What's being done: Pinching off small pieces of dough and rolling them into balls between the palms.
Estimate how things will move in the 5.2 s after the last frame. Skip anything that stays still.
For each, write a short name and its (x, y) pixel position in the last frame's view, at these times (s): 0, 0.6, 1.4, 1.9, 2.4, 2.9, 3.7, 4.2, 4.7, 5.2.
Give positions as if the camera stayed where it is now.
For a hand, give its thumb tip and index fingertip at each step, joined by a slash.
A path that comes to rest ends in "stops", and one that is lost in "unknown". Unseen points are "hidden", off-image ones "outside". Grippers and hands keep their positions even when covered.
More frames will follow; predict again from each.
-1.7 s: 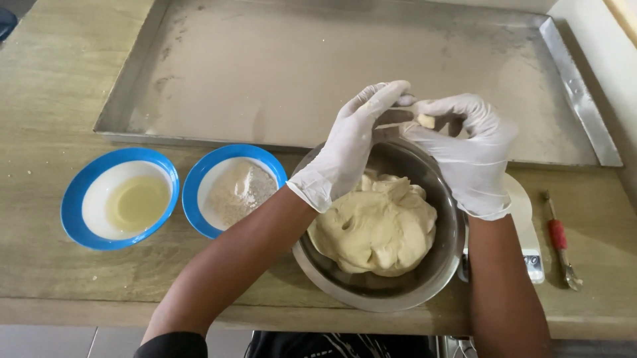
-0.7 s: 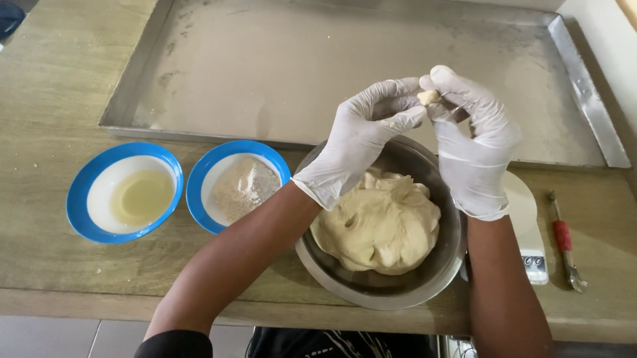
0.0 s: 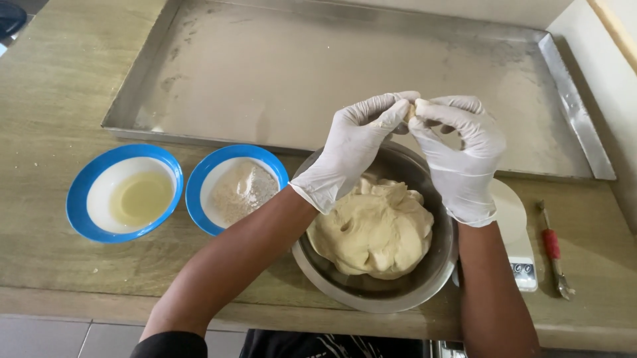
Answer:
small piece of dough: (411, 112) (414, 119) (414, 105) (417, 124) (402, 106) (395, 102) (377, 107) hidden hidden hidden
left hand: (417, 101)/(417, 93) (421, 108)/(417, 100) (420, 102)/(421, 104) (436, 124)/(428, 110) (405, 97)/(409, 85) (397, 95)/(413, 84) (367, 96)/(392, 89) (307, 79)/(384, 65) (325, 83)/(420, 82) (328, 80)/(410, 75)
right hand: (407, 116)/(417, 109) (403, 115)/(415, 106) (413, 113)/(434, 89) (411, 113)/(425, 117) (422, 116)/(446, 93) (435, 113)/(449, 99) (371, 162)/(393, 93) (346, 204)/(353, 119) (348, 194)/(375, 105) (331, 228)/(347, 128)

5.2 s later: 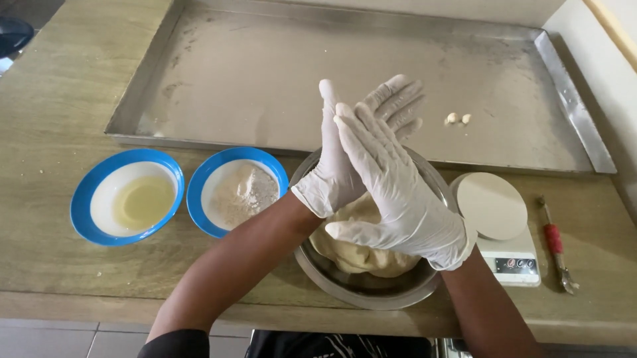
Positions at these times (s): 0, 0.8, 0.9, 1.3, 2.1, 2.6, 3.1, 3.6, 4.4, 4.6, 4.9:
small piece of dough: hidden hidden hidden hidden (352, 132) (351, 143) (354, 142) (356, 148) (360, 149) stops
left hand: (323, 80)/(404, 73) (311, 90)/(396, 85) (300, 87)/(383, 76) (302, 80)/(385, 65) (305, 84)/(393, 73) (298, 81)/(384, 68) (300, 85)/(381, 67) (312, 85)/(396, 68) (318, 83)/(400, 66) (316, 83)/(402, 67) (315, 84)/(397, 65)
right hand: (329, 224)/(342, 125) (335, 209)/(350, 116) (338, 207)/(351, 115) (330, 232)/(337, 131) (326, 188)/(340, 93) (346, 164)/(332, 110) (373, 126)/(361, 117) (358, 139)/(363, 107) (364, 135)/(369, 104) (365, 132)/(369, 103) (354, 142)/(364, 107)

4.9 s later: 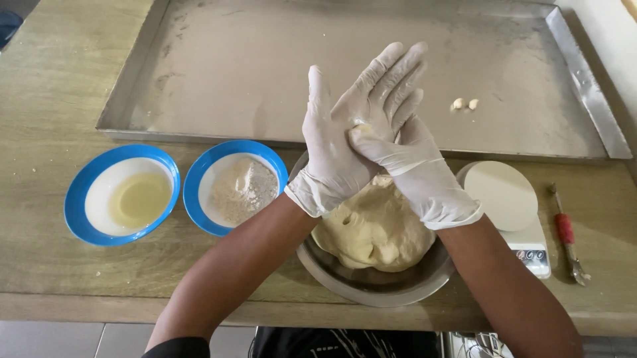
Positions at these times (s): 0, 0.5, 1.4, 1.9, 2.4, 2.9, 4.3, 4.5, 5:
small piece of dough: (363, 134) (363, 135) (359, 139) (361, 136) (368, 140) (364, 141) (369, 144) (372, 148) (348, 133)
left hand: (311, 68)/(402, 45) (312, 65)/(401, 44) (319, 65)/(407, 49) (311, 62)/(403, 46) (312, 64)/(406, 47) (316, 65)/(407, 49) (300, 67)/(385, 57) (300, 66)/(387, 55) (289, 70)/(381, 56)
right hand: (355, 132)/(365, 93) (370, 117)/(372, 84) (365, 124)/(378, 83) (366, 130)/(376, 90) (368, 123)/(374, 104) (368, 119)/(376, 85) (365, 155)/(368, 132) (369, 152)/(378, 142) (353, 141)/(353, 130)

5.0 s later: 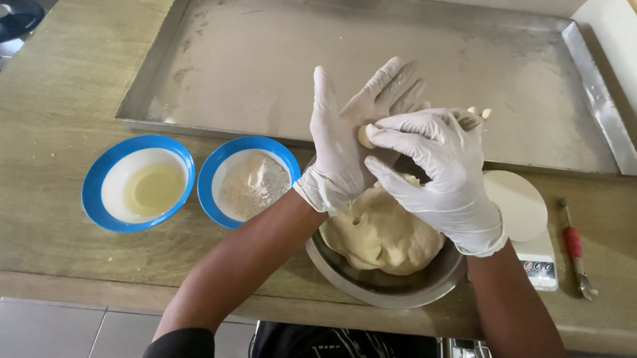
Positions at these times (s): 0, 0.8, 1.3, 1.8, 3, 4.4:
small piece of dough: (366, 136) (367, 139) (369, 139) (376, 147) (460, 105) (477, 127)
left hand: (312, 72)/(401, 62) (315, 67)/(410, 57) (314, 68)/(410, 54) (327, 67)/(420, 69) (324, 61)/(378, 54) (329, 63)/(387, 56)
right hand: (370, 143)/(373, 133) (360, 187)/(370, 119) (355, 195)/(365, 120) (380, 147)/(373, 117) (456, 109)/(459, 102) (498, 116)/(502, 118)

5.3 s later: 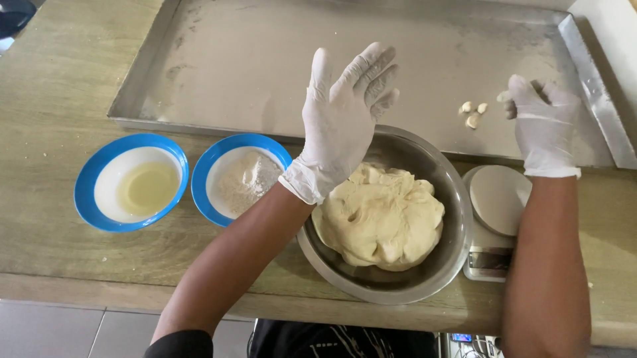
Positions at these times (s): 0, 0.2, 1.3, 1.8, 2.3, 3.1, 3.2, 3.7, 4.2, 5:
small piece of dough: hidden hidden hidden hidden hidden (431, 178) (430, 172) (416, 177) (422, 180) (416, 186)
left hand: (319, 55)/(381, 45) (311, 53)/(380, 45) (304, 66)/(361, 61) stops
right hand: (510, 87)/(507, 98) (449, 127)/(452, 124) (411, 187)/(402, 173) (422, 183)/(413, 176) (418, 199)/(406, 170) (428, 184)/(427, 184) (425, 182)/(420, 177) (418, 194)/(405, 172) (424, 182)/(423, 177) (422, 195)/(412, 180)

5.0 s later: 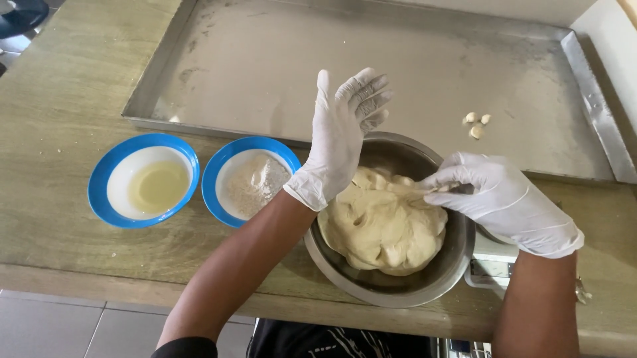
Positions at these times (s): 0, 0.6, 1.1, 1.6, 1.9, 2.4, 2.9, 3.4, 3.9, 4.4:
small piece of dough: (422, 192) (429, 187) (463, 158) (429, 163) (412, 166) (419, 165) (423, 165) (394, 132) (378, 134) (371, 134)
left hand: (319, 73)/(372, 69) (320, 72)/(373, 69) (321, 72)/(373, 70) (322, 73)/(374, 71) (322, 73)/(375, 71) (323, 73)/(375, 70) (329, 74)/(384, 73) (338, 75)/(418, 78) (325, 73)/(410, 69) (319, 76)/(399, 70)
right hand: (428, 201)/(419, 186) (441, 184)/(429, 183) (456, 169)/(443, 156) (407, 181)/(396, 176) (409, 177)/(403, 159) (413, 175)/(403, 156) (415, 169)/(402, 162) (396, 131)/(391, 106) (382, 131)/(382, 119) (369, 181)/(377, 127)

